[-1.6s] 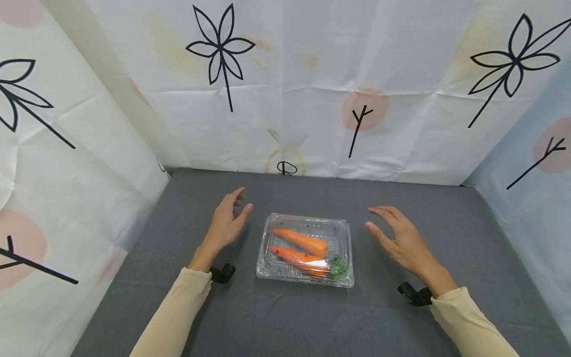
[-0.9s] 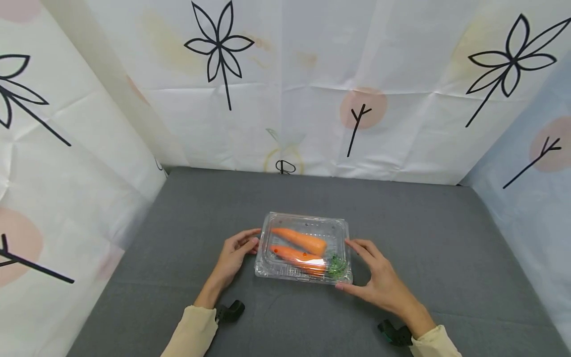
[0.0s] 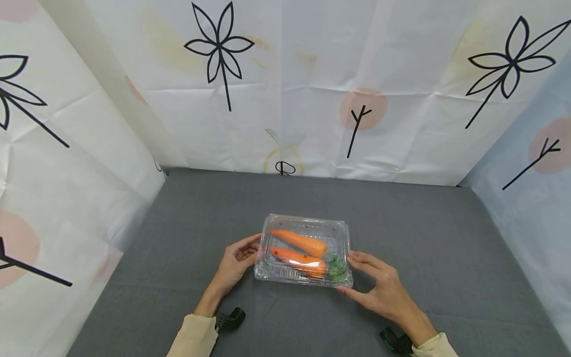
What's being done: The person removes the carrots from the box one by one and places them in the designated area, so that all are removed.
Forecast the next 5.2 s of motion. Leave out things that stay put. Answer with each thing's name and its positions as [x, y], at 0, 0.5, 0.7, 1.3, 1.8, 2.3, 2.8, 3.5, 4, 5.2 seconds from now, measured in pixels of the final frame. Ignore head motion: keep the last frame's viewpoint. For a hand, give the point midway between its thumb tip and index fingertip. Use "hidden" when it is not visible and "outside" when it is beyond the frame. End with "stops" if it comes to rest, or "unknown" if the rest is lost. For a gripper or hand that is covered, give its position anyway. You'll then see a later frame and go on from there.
clear plastic clamshell box lid: [304, 249] [305, 249] [304, 249] [305, 245] [306, 205] [308, 187] [307, 196] stops
right hand: [341, 276] [344, 289] [344, 291] [347, 281] [355, 212] [350, 171] [340, 178] [337, 184] [305, 218] [299, 267]

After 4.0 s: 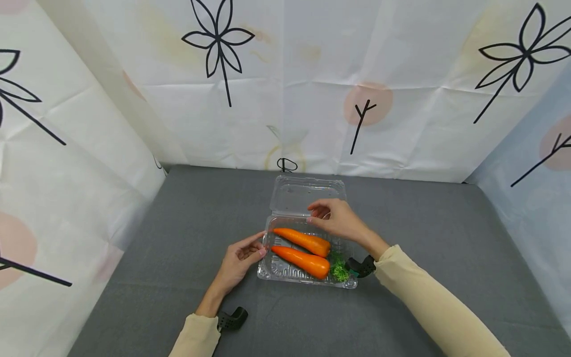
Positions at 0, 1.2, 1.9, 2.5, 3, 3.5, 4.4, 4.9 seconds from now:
dark orange carrot with green top: [303, 261] [302, 259] [301, 258] [322, 232] [395, 220] [434, 224] [426, 226] [426, 224]
right hand: [307, 216] [302, 267] [303, 265] [324, 241] [397, 226] [437, 231] [437, 228] [407, 219]

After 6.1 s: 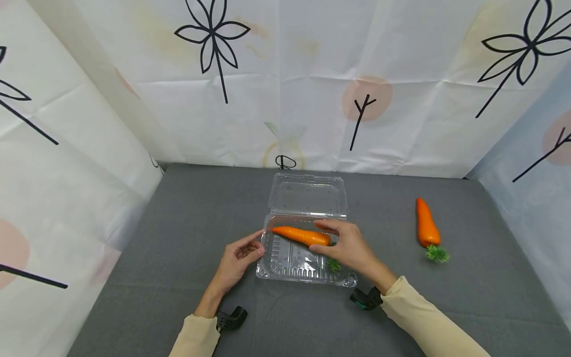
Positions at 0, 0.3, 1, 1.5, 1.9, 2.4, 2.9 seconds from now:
light orange carrot with green top: [304, 236] [304, 237] [303, 235] [320, 216] [362, 201] [390, 209] [389, 212]
right hand: [312, 237] [310, 236] [308, 239] [325, 223] [366, 209] [393, 215] [391, 217]

